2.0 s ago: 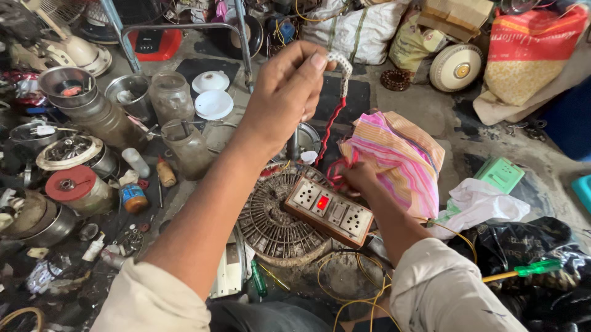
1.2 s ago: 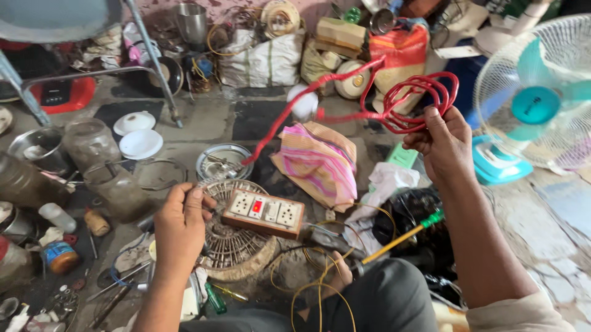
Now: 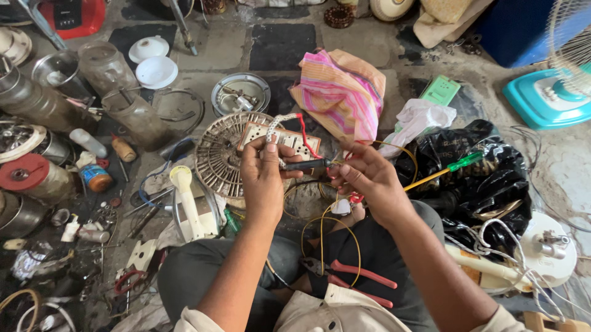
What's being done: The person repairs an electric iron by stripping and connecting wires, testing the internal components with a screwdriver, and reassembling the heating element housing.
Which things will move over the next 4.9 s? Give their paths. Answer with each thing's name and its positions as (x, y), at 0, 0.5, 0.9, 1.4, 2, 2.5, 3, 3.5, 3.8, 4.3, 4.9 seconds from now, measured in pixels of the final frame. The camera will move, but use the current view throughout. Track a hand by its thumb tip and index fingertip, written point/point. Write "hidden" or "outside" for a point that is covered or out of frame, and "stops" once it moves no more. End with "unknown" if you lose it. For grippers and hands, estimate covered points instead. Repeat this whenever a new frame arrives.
red power cord with white plug: (344, 184) (338, 190) (342, 189) (339, 192) (336, 197) (338, 191) (339, 195) (367, 171) (366, 172) (350, 160) (322, 213)
wooden extension socket box: (288, 146) (288, 146) (288, 146) (288, 146) (288, 146) (288, 146) (288, 146) (300, 152) (325, 143) (310, 156) (310, 156)
left hand: (270, 144)/(275, 142) (310, 175)/(308, 153) (308, 173)/(317, 161) (309, 180)/(318, 164) (297, 167)/(304, 160) (304, 169)/(309, 162) (304, 167)/(310, 122) (273, 147)/(296, 120) (316, 129)/(324, 114) (297, 120)/(301, 108) (282, 183)/(280, 172)
right hand: (346, 168)/(343, 147) (364, 163)/(363, 162) (350, 182)/(348, 147) (335, 182)/(332, 167) (340, 174)/(336, 160) (328, 176)/(327, 166) (345, 149)/(340, 134) (502, 150)/(505, 126) (487, 202)/(476, 184) (359, 140)/(362, 117) (306, 159)/(296, 148)

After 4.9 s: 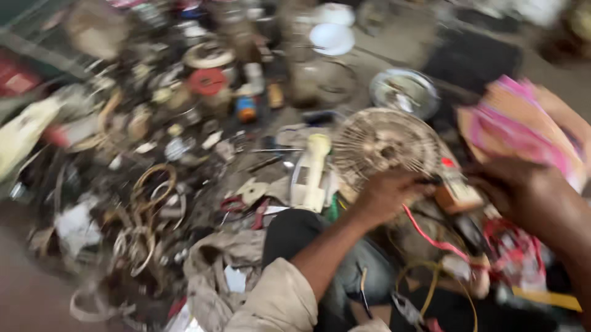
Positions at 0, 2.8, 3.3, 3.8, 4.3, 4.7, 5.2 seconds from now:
red power cord with white plug: (452, 249) (462, 241) (473, 245) (471, 244) (445, 247) (444, 245) (442, 242)
red-handled wire stripper: hidden hidden hidden hidden (193, 197) (170, 213) (266, 190)
right hand: (474, 188)/(470, 170) (498, 124)/(478, 130) (505, 150)/(506, 118) (490, 138)/(492, 121) (467, 137)/(467, 125) (458, 129)/(458, 117) (356, 181)/(353, 154)

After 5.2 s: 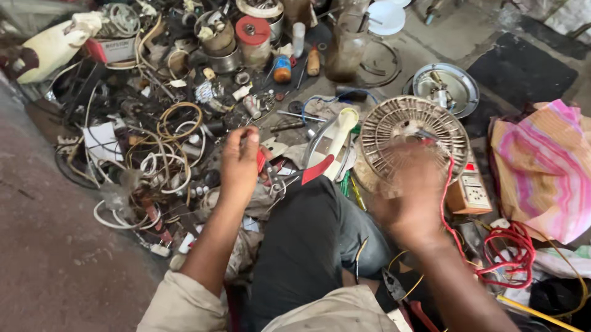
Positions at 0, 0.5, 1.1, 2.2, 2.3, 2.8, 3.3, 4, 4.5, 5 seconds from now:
red power cord with white plug: (476, 263) (476, 263) (476, 263) (476, 263) (476, 263) (476, 263) (476, 263) (493, 252) (550, 218) (538, 206)
red-handled wire stripper: (284, 177) (288, 166) (292, 160) (310, 164) (310, 162) (439, 148) (368, 253) (438, 265) (491, 180) (497, 179)
left hand: (254, 134)/(257, 131) (274, 181)/(275, 175) (265, 171)/(265, 172) (292, 179)/(282, 166) (296, 180)/(281, 170) (268, 173)/(253, 148) (385, 226)/(384, 223) (411, 164)/(412, 145) (432, 171)/(438, 164) (437, 186)/(439, 174)
right hand: (381, 183)/(384, 155) (304, 195)/(300, 172) (303, 191)/(300, 170) (313, 155)/(315, 158) (315, 153)/(316, 155) (453, 148)/(447, 150) (400, 259)/(400, 231) (428, 264)/(424, 241) (459, 178)/(466, 171) (467, 181)/(477, 174)

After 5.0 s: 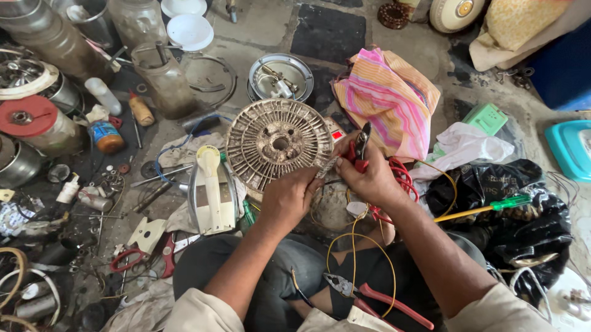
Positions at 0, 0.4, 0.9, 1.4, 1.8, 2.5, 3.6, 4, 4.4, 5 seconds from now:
red power cord with white plug: (399, 180) (397, 191) (403, 194) (369, 207) (352, 191) (362, 197) (356, 193) (355, 192) (345, 180) (370, 189)
red-handled wire stripper: (358, 150) (356, 154) (346, 183) (376, 109) (379, 118) (378, 106) (371, 103) (356, 106) (361, 121) (440, 203)
left hand: (322, 182)/(317, 170) (314, 177)/(316, 150) (318, 114)/(322, 103) (341, 148)/(342, 143) (316, 131)/(321, 129) (319, 137)/(321, 127) (319, 134)/(322, 129) (312, 128)/(314, 124) (300, 124)/(300, 124) (278, 114)/(283, 106)
right hand: (340, 164)/(343, 155) (337, 163)/(342, 156) (333, 190)/(334, 177) (350, 127)/(361, 115) (354, 122)/(362, 114) (348, 115)/(360, 106) (348, 113)/(359, 101) (333, 120)/(340, 109) (338, 122)/(342, 120) (423, 209)/(438, 191)

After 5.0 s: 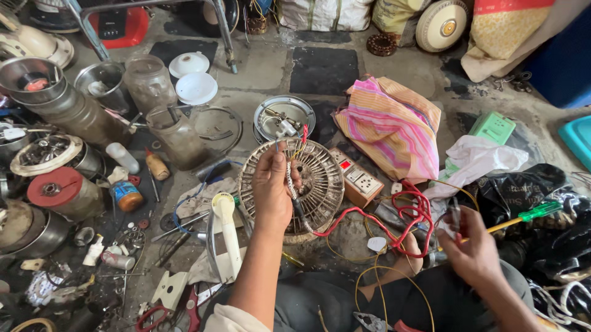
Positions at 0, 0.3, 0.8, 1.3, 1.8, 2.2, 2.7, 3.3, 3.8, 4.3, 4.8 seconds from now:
red power cord with white plug: (377, 222) (380, 225) (380, 225) (381, 227) (382, 229) (343, 221) (367, 223) stops
red-handled wire stripper: (455, 224) (460, 225) (457, 227) (457, 228) (434, 229) (348, 185) (340, 180) (341, 179) (358, 174) (338, 177) (349, 169)
left hand: (280, 156)/(284, 148) (284, 159)/(283, 153) (284, 158)/(285, 153) (288, 160)/(288, 153) (308, 163)/(303, 159) (299, 162)/(304, 159) (303, 165)/(300, 162) (314, 168)/(309, 161) (310, 167)/(309, 162) stops
right hand: (438, 232)/(450, 212) (446, 233)/(466, 214) (443, 234)/(462, 213) (443, 234)/(460, 212) (420, 234)/(435, 206) (342, 192)/(348, 159) (332, 196)/(331, 157) (333, 196)/(339, 170) (346, 183)/(347, 173) (335, 192)/(336, 156) (342, 182)/(348, 166)

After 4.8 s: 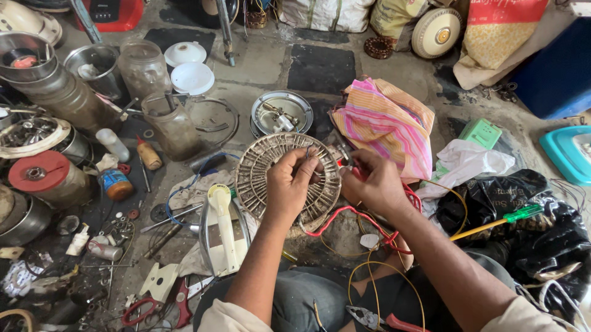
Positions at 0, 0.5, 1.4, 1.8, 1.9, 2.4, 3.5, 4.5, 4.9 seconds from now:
red power cord with white plug: (368, 218) (375, 226) (368, 218) (378, 227) (377, 228) (388, 241) (363, 218) (372, 228) (372, 226)
red-handled wire stripper: (350, 163) (335, 171) (358, 158) (337, 171) (335, 171) (336, 172) (406, 173) (330, 171) (333, 169)
left hand: (315, 160)/(316, 155) (314, 161)/(313, 159) (313, 159)/(310, 158) (306, 160)/(306, 156) (311, 162)/(310, 159) (313, 164)/(315, 161) (325, 172)/(304, 177) (310, 164)/(311, 158) (311, 163)/(313, 158)
right hand: (342, 175)/(348, 161) (337, 187)/(337, 146) (345, 171)/(354, 149) (334, 185)/(339, 149) (333, 186)/(338, 149) (337, 187)/(343, 150) (408, 162)/(410, 163) (334, 189)/(335, 142) (338, 187)/(341, 147)

